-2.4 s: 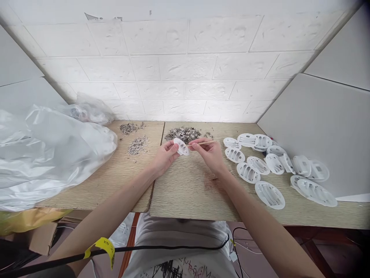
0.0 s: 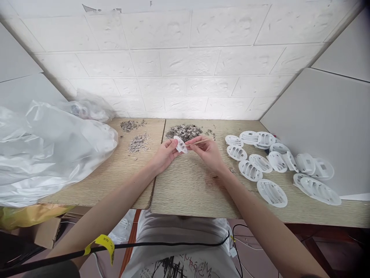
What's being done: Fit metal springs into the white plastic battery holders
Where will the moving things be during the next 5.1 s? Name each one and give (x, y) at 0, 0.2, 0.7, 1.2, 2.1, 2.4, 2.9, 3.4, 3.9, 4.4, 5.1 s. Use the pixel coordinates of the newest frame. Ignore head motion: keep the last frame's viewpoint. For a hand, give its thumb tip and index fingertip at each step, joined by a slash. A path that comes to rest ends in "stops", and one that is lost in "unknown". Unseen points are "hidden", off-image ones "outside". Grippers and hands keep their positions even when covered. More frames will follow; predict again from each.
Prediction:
white round plastic battery holder: (180, 144) (181, 144) (181, 145) (181, 146) (181, 146) (181, 146) (181, 147) (183, 143) (184, 148) (183, 156) (183, 169)
thin wooden stick: (199, 142) (200, 142) (201, 143) (201, 144) (200, 145) (200, 146) (200, 148) (199, 143) (200, 162) (199, 158) (194, 162)
left hand: (177, 139)/(182, 141) (177, 139)/(181, 142) (179, 141)/(181, 142) (181, 143)/(181, 142) (180, 143)/(181, 143) (179, 143)/(181, 144) (180, 145)/(181, 144) (180, 143)/(184, 138) (185, 150)/(184, 149) (183, 150)/(183, 151) (182, 166)/(179, 164)
right hand: (189, 144)/(188, 145) (189, 145)/(188, 146) (188, 145)/(187, 145) (188, 145)/(187, 146) (188, 145)/(187, 146) (188, 146)/(186, 147) (186, 148)/(184, 148) (197, 137)/(194, 140) (189, 149)/(186, 150) (187, 148)/(187, 150) (188, 163)/(186, 165)

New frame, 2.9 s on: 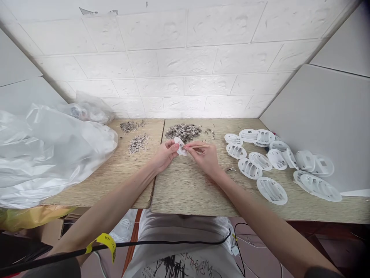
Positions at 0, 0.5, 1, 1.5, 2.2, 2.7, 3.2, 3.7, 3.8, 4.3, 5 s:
white round plastic battery holder: (180, 146) (182, 142) (183, 148) (183, 155) (182, 168) (180, 173) (180, 162) (182, 162) stops
thin wooden stick: (199, 147) (198, 142) (199, 161) (198, 157) (194, 161) (191, 164) (203, 164) (206, 129) (197, 141) (199, 141) (196, 141)
left hand: (179, 144)/(180, 143) (179, 143)/(183, 137) (184, 149)/(183, 148) (182, 149)/(182, 150) (181, 165)/(179, 164) (182, 166)/(181, 164) (185, 153)/(186, 157) (185, 152)/(185, 155) (185, 153)/(185, 153) (174, 144)/(176, 144) (148, 138)/(148, 139)
right hand: (185, 147)/(183, 148) (196, 136)/(193, 139) (188, 148)/(185, 150) (186, 147)/(186, 150) (188, 162)/(186, 164) (184, 164)/(185, 167) (187, 152)/(187, 159) (200, 119)/(193, 127) (194, 128)/(190, 135) (202, 142)/(191, 138) (200, 142)/(189, 141)

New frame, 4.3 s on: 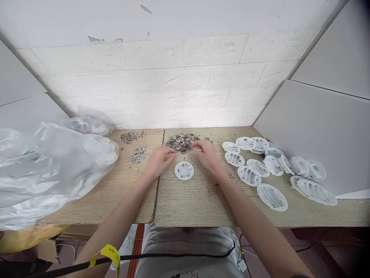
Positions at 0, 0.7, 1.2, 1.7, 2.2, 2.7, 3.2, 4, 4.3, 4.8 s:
white round plastic battery holder: (184, 171) (184, 171) (184, 171) (184, 171) (184, 171) (184, 171) (184, 171) (185, 165) (184, 160) (182, 155)
thin wooden stick: (199, 151) (196, 151) (194, 152) (192, 155) (192, 156) (192, 155) hidden hidden (200, 149) (201, 146)
left hand: (175, 154)/(177, 154) (149, 149)/(149, 149) (148, 149)/(151, 149) (158, 151)/(159, 150) (161, 154)/(163, 155) (164, 150)/(166, 152) (182, 156)/(177, 152) (186, 176)/(185, 150) (185, 165)/(180, 145) (180, 154)/(184, 148)
right hand: (202, 151)/(191, 148) (200, 151)/(189, 151) (198, 152)/(188, 152) (196, 151)/(187, 154) (195, 152)/(186, 155) (191, 152)/(184, 153) (182, 155)/(179, 156) (183, 155)/(184, 155) (184, 153)/(184, 152) (185, 149)/(185, 152)

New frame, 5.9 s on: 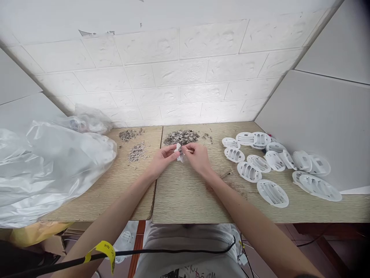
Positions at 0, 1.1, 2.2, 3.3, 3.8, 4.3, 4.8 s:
white round plastic battery holder: (179, 152) (176, 150) (178, 155) (181, 158) (179, 156) (184, 157) (186, 158)
thin wooden stick: (190, 151) (218, 171) (193, 160) (193, 166) (191, 162) (194, 152) (195, 152)
small thin metal tool: (227, 175) hidden (187, 156) (187, 160) (187, 157) hidden hidden
left hand: (179, 152)/(182, 145) (171, 142)/(178, 144) (175, 146)/(183, 153) (180, 151)/(185, 160) (178, 149)/(185, 156) (184, 154)/(190, 151) (189, 156)/(194, 155)
right hand: (183, 147)/(181, 152) (214, 174)/(211, 176) (190, 156)/(186, 158) (190, 159)/(189, 164) (189, 156)/(189, 163) (187, 153)/(193, 158) (189, 154)/(195, 159)

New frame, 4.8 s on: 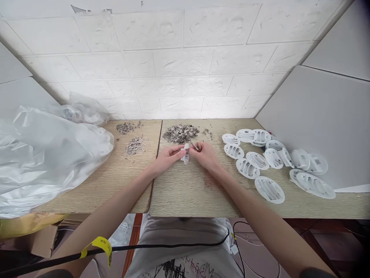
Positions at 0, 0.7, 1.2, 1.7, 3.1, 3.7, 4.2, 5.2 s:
white round plastic battery holder: (186, 153) (178, 146) (179, 149) (178, 149) (181, 153) stops
thin wooden stick: (195, 147) (195, 149) (193, 153) (193, 153) (193, 158) (196, 157) (193, 159) (195, 156)
left hand: (189, 151)/(193, 149) (174, 138)/(182, 144) (176, 139)/(184, 144) (176, 139)/(183, 144) (180, 145)/(186, 153) (179, 145)/(185, 152) (180, 145)/(186, 153) (181, 146)/(188, 152)
right hand: (189, 149)/(194, 154) (190, 147)/(189, 152) (191, 151)/(185, 151) (193, 151)/(185, 152) (194, 154)/(186, 155) stops

